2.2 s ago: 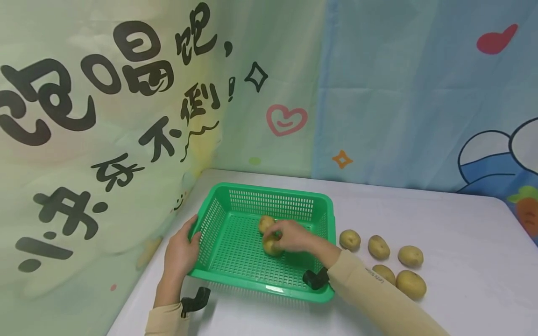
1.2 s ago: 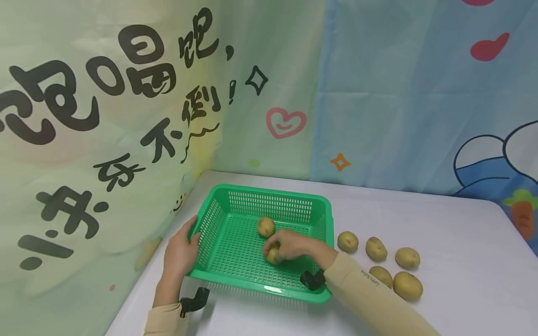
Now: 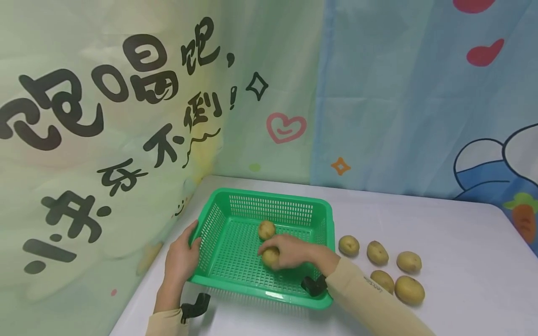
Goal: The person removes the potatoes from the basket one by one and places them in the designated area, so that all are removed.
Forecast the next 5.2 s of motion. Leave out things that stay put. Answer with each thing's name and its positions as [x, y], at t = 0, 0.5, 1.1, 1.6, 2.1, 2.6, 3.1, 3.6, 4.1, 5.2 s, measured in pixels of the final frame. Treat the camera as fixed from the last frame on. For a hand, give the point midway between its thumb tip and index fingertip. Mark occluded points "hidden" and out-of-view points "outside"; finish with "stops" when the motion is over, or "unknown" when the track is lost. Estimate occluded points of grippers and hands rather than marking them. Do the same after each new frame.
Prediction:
large yellow potato: [271, 256] [267, 252] [270, 255] [277, 252] [288, 260] [293, 265] [306, 267] [323, 267] [341, 271] [356, 292]
right hand: [274, 257] [269, 253] [270, 258] [279, 256] [286, 261] [292, 264] [304, 265] [322, 264] [342, 268] [355, 286]

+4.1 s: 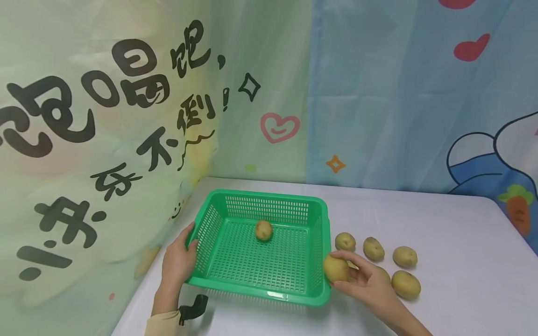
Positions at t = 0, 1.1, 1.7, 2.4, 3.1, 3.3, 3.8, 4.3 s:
large yellow potato: [335, 268] [352, 288] [354, 308] [353, 313] stops
right hand: [337, 265] [351, 282] [350, 302] [348, 307] [355, 294] [359, 289] [333, 273] [299, 272]

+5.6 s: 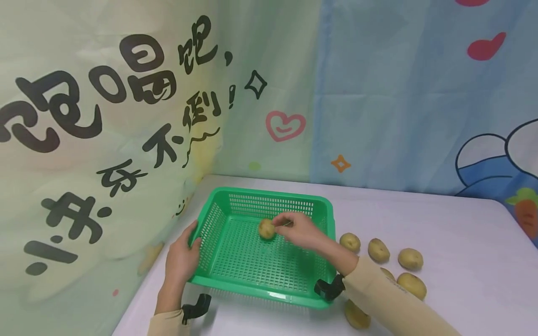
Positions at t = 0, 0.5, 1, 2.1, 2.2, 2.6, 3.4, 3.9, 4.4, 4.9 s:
yellow-brown potato: [267, 229] [267, 229] [267, 229] [267, 235] [266, 235] [267, 240] [273, 250] [273, 252] [272, 248] [271, 244]
right hand: [280, 225] [283, 216] [274, 223] [273, 233] [272, 234] [270, 239] [277, 251] [277, 255] [273, 254] [270, 249]

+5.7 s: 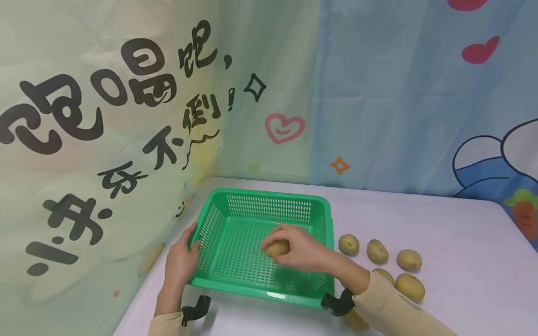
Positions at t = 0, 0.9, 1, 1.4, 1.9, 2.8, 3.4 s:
yellow-brown potato: [277, 247] [304, 260] [308, 265] [331, 279] [365, 312] [394, 319] [394, 327]
right hand: [274, 252] [299, 261] [303, 263] [325, 276] [356, 301] [383, 305] [387, 318]

